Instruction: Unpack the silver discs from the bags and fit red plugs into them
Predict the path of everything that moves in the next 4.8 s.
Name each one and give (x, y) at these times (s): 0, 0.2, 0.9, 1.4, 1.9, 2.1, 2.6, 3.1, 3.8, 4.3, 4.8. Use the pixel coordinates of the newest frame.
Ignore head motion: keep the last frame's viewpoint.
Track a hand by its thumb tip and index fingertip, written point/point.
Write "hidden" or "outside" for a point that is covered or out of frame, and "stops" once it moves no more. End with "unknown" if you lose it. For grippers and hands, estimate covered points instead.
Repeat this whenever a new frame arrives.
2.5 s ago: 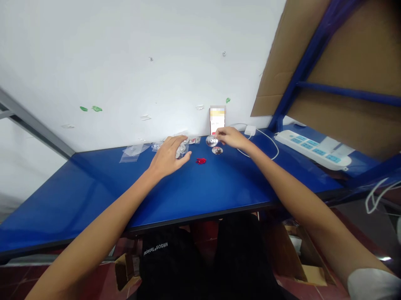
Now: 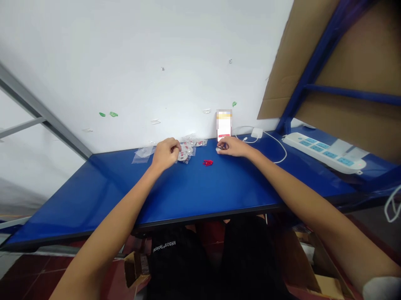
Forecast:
clear plastic bag: (184, 154) (186, 154) (186, 155) (187, 154) (188, 155) (190, 155) (189, 154) (194, 150) (193, 148) (189, 143) (192, 145)
left hand: (176, 150)/(181, 152) (183, 156)/(185, 154) (186, 161)/(186, 156) (191, 159)/(188, 158) (190, 161)/(190, 155) (191, 162)/(192, 155) (191, 160)/(193, 155) (194, 150)/(195, 147) (196, 157)/(194, 146) (189, 145)/(189, 138) (190, 143)/(186, 144)
right hand: (218, 153)/(218, 147) (219, 153)/(218, 147) (219, 154)/(222, 151) (220, 155)/(222, 150) (219, 144)/(215, 144) (219, 145)/(215, 147) (218, 147)/(212, 150) (205, 148)/(202, 141) (203, 145)/(205, 144) (202, 145)/(196, 145) (205, 152)/(197, 146)

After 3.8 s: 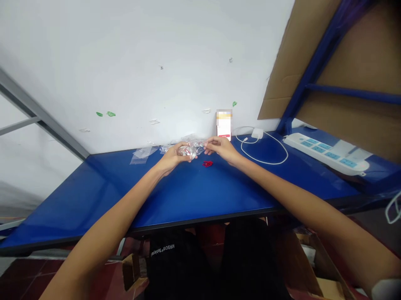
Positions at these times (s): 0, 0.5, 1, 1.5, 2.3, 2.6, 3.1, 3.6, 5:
clear plastic bag: (192, 149) (189, 144) (191, 145) (194, 145) (164, 133) (141, 148) (140, 152) stops
silver disc: (187, 151) (187, 146) (192, 147) (196, 147) (203, 142) (202, 143) (203, 143) (201, 146) (213, 149)
left hand: (195, 158)/(194, 146) (188, 145)/(188, 138) (189, 144)/(185, 145) (191, 145)/(192, 142) (152, 134)/(152, 130) (131, 144)/(132, 141) (130, 141)/(129, 140) (198, 156)/(198, 143) (193, 145)/(190, 149)
right hand: (203, 146)/(205, 145) (201, 146)/(195, 145) (205, 153)/(197, 146) (200, 149)/(200, 150) (205, 143)/(207, 144) stops

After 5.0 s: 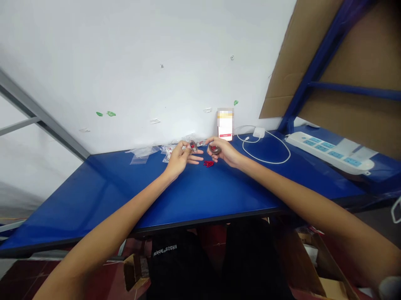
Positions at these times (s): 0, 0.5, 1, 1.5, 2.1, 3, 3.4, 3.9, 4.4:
silver disc: (214, 149) (213, 150) (211, 152) (218, 144) (218, 149) (212, 148) (209, 147) (202, 151) (201, 152)
silver disc: (191, 147) (195, 149) (199, 150) (192, 149) (191, 152) (193, 161) stops
small red plug: hidden hidden hidden hidden hidden (214, 146) (209, 147) (202, 150) (201, 151)
small red plug: (193, 145) (198, 149) (200, 149) (203, 144) hidden hidden hidden hidden hidden
left hand: (194, 144)/(191, 149) (199, 147)/(196, 151) (203, 151)/(205, 150) (194, 145)/(195, 144) (202, 155)/(199, 147) (199, 169)/(193, 162) (199, 160)/(198, 154) (202, 155)/(201, 151) (200, 154)/(200, 152)
right hand: (208, 145)/(208, 144) (201, 151)/(198, 149) (202, 155)/(201, 153) (206, 148)/(207, 147) (209, 154)/(207, 153) (216, 157)/(206, 144) (207, 154)/(203, 145) (201, 156)/(197, 151) (199, 158)/(196, 156)

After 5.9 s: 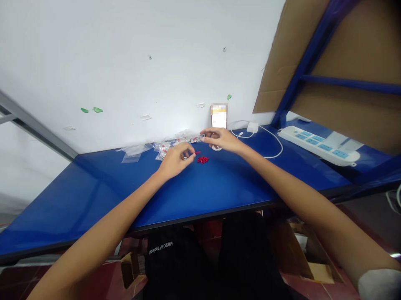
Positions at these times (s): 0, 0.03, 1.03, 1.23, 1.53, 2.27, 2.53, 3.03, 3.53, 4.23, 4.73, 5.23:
silver disc: (206, 137) (206, 137) (217, 144) stops
silver disc: (186, 159) (186, 159) (186, 159) (186, 159) (186, 159) (186, 161) (186, 161) (185, 163) (185, 162) (192, 165) (199, 152) (206, 138)
left hand: (194, 155)/(194, 155) (195, 156)/(195, 156) (197, 161)/(201, 160) (192, 156)/(196, 156) (188, 152)/(191, 153) (186, 160)/(189, 159) (186, 164)/(190, 159) (187, 166)/(187, 160) (187, 162)/(188, 163) (198, 191)/(197, 167) (192, 192)/(207, 186) (203, 144)/(208, 139)
right hand: (200, 141)/(199, 137) (201, 141)/(200, 136) (216, 152)/(215, 147) (216, 152)/(213, 145) (214, 151)/(213, 146) (216, 150)/(215, 147) (217, 151)/(215, 147) (212, 147)/(210, 140) (204, 153)/(200, 149) (203, 153)/(198, 152) (201, 152)/(197, 151) (206, 135)/(210, 142)

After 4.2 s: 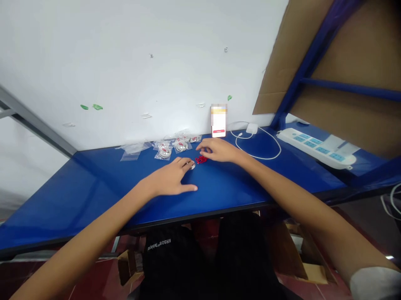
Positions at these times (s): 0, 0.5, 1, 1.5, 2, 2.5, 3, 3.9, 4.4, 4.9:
silver disc: (191, 165) (198, 151) (205, 138) (216, 147) (216, 147) (215, 147) stops
left hand: (196, 190)/(195, 167) (190, 191)/(205, 186) (202, 144)/(208, 140) (194, 144)/(199, 142) (196, 146)/(200, 146) (197, 146)/(201, 148) (198, 148)/(201, 150) (199, 150)/(201, 152) (200, 149)/(202, 153) (199, 145)/(200, 149)
right hand: (202, 153)/(197, 152) (200, 152)/(196, 151) (206, 135)/(209, 142) (218, 143)/(222, 148) (217, 141)/(222, 147) (216, 148)/(212, 147) (216, 149)/(212, 148) (213, 153)/(210, 145) (214, 154)/(215, 151) (216, 153)/(214, 148)

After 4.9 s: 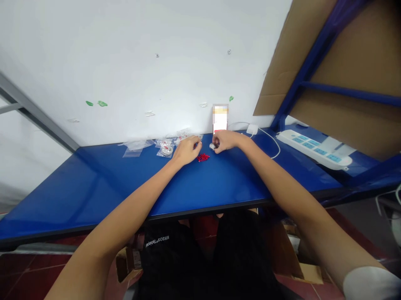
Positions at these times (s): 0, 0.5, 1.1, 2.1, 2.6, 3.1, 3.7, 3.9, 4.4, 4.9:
left hand: (201, 143)/(202, 148) (199, 143)/(201, 148) (200, 144)/(201, 149) (197, 143)/(199, 147) (196, 142)/(197, 146) (194, 141)/(195, 146) (191, 141)/(192, 145) stops
right hand: (217, 152)/(215, 147) (217, 151)/(214, 145) (217, 151)/(215, 146) (215, 151)/(213, 146) (215, 150)/(214, 145) (218, 151)/(214, 144) (219, 151)/(215, 145) (218, 151)/(215, 145) (220, 145)/(214, 144) (223, 145)/(219, 146)

